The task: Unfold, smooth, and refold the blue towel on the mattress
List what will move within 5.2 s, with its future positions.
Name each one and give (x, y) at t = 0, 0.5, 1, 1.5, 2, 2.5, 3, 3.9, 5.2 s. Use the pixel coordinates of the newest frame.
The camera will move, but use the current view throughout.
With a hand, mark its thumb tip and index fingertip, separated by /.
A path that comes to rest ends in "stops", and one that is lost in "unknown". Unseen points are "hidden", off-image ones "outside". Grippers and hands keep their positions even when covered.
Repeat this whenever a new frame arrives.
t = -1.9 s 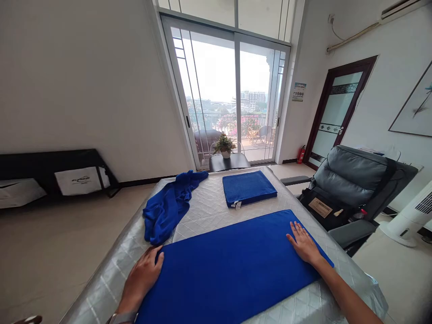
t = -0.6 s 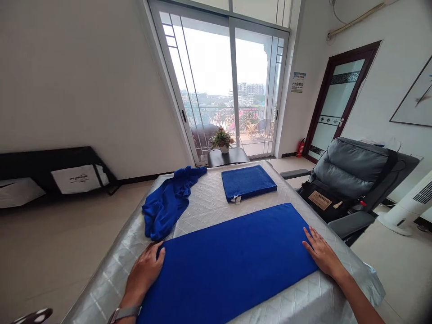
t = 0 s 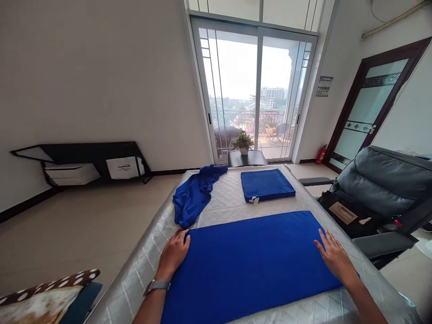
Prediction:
right hand: (314, 245)/(318, 231) (203, 261)/(211, 238) (174, 240)/(186, 226) (184, 236)/(195, 222) (200, 231)/(210, 218) (214, 229)/(221, 216) unknown

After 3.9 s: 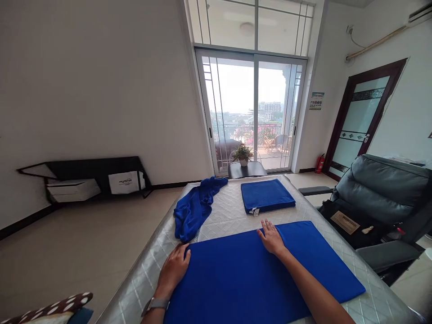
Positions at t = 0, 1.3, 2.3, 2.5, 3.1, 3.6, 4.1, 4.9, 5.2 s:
right hand: (258, 231)/(262, 221) (293, 223)/(294, 216) (286, 228)/(287, 219) (250, 249)/(251, 233) (160, 315)/(173, 278) unknown

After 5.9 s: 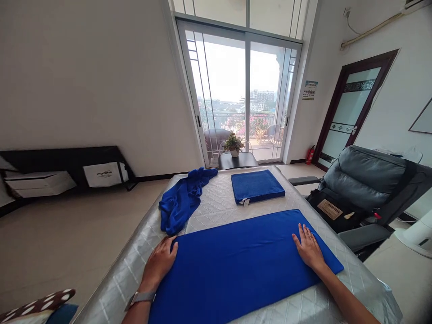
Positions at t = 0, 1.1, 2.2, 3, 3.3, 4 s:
right hand: (294, 237)/(300, 226) (192, 265)/(199, 241) (272, 225)/(278, 215) (260, 220)/(263, 211) (191, 247)/(199, 229) (235, 226)/(241, 214)

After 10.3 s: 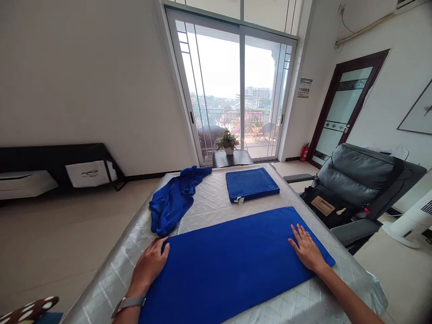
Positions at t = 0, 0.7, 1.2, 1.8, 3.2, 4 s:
right hand: (289, 242)/(292, 227) (254, 242)/(254, 226) (212, 255)/(212, 237) (279, 225)/(281, 214) (169, 252)/(180, 232) (228, 226)/(235, 212)

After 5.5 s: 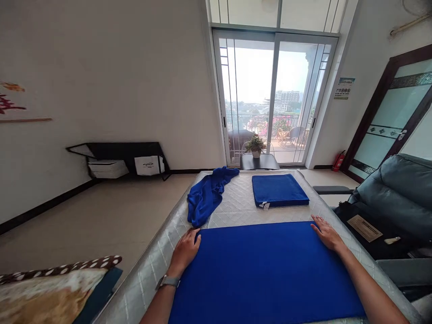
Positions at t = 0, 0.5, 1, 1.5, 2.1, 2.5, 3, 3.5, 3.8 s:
right hand: (312, 226)/(312, 216) (280, 224)/(282, 212) (197, 247)/(204, 229) (195, 244)/(204, 229) (235, 234)/(242, 220) (269, 232)/(272, 219) (311, 225)/(311, 217) (310, 222)/(312, 213) (251, 239)/(255, 222)

